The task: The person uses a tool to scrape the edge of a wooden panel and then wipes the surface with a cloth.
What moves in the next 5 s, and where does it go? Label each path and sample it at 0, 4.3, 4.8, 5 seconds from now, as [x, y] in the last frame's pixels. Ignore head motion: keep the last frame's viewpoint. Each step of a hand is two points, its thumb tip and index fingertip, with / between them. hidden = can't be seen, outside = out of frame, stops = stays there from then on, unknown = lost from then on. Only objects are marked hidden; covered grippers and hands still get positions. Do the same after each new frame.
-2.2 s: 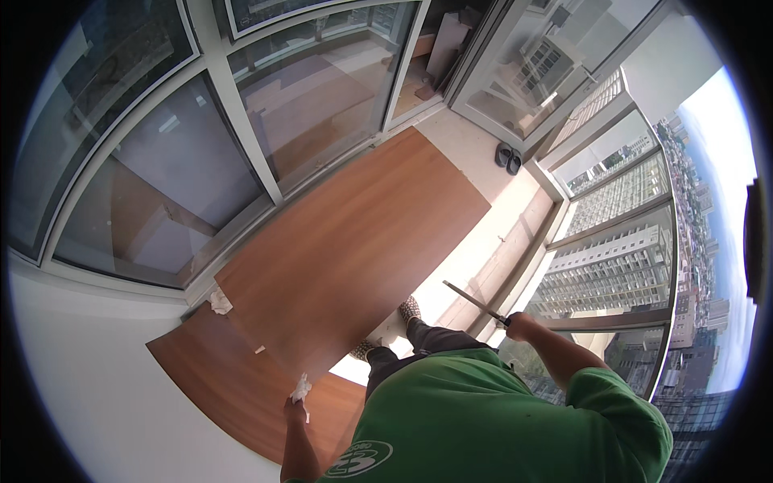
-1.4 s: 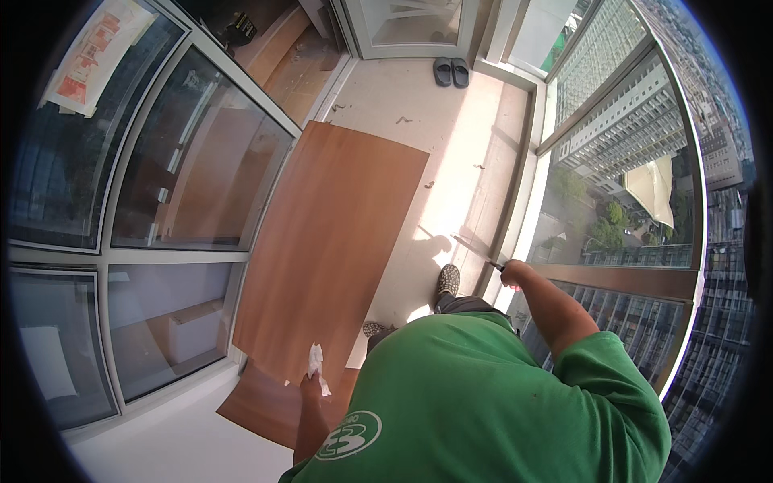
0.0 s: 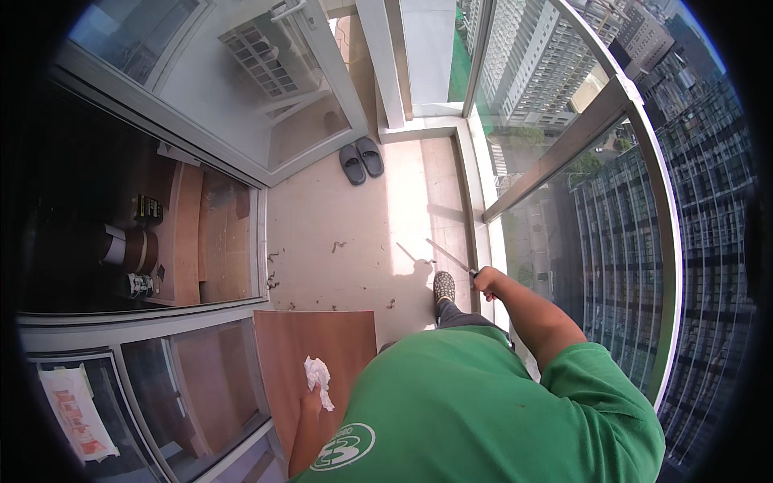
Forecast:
left hand: [315, 381]/[312, 380] [247, 177]/[262, 183] [255, 214]/[269, 220] [255, 222]/[268, 234]

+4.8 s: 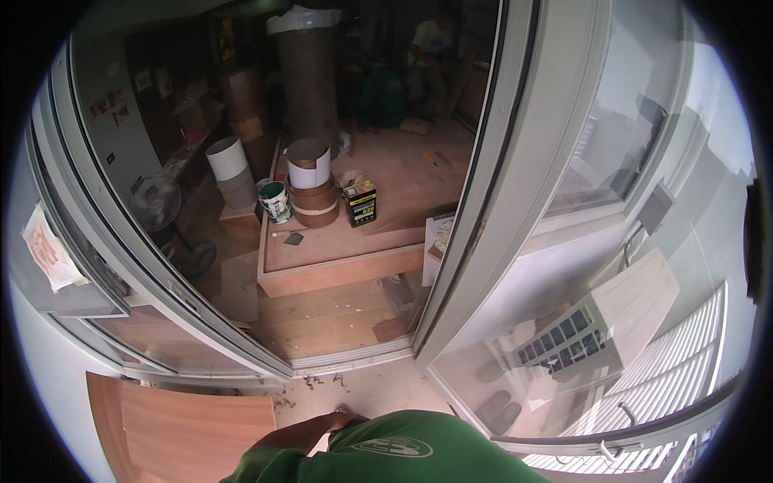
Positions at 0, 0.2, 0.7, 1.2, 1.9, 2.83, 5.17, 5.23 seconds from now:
long metal file with black handle: hidden hidden hidden [397, 351] [369, 339] [391, 336] [395, 340] [398, 342]
left hand: [361, 415]/[359, 423] [351, 421]/[344, 427] [290, 394]/[288, 408] [288, 454]/[292, 463] [358, 475]/[360, 481] [310, 410]/[321, 423] [290, 283]/[262, 245] [303, 269]/[274, 240]

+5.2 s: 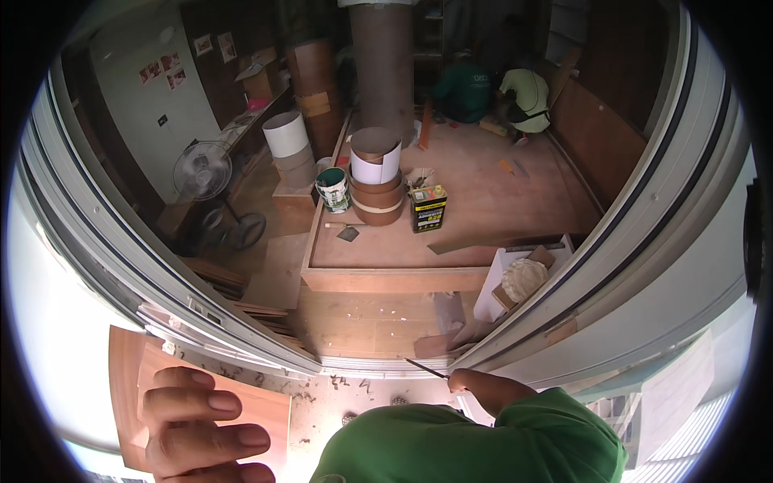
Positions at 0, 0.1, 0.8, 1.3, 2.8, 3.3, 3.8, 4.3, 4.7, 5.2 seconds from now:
long metal file with black handle: [430, 369] [432, 371] [427, 369] [427, 377] [434, 375] [434, 379] [430, 391] [429, 395] [421, 389] [421, 390]
left hand: outside/[254, 473] outside/[271, 471] outside [357, 459]/[384, 411] [314, 476]/[311, 477] [287, 440]/[289, 438] [263, 438]/[264, 438] [268, 433]/[268, 432] [261, 434]/[262, 434] [268, 439]/[268, 439]
right hand: [449, 395]/[458, 392] [451, 395]/[459, 393] [454, 400]/[461, 397] [450, 402]/[457, 400] [454, 401]/[461, 400] [443, 403]/[451, 404] [428, 420]/[438, 421] [429, 424]/[438, 425] [420, 418]/[430, 418] [421, 419]/[432, 419]

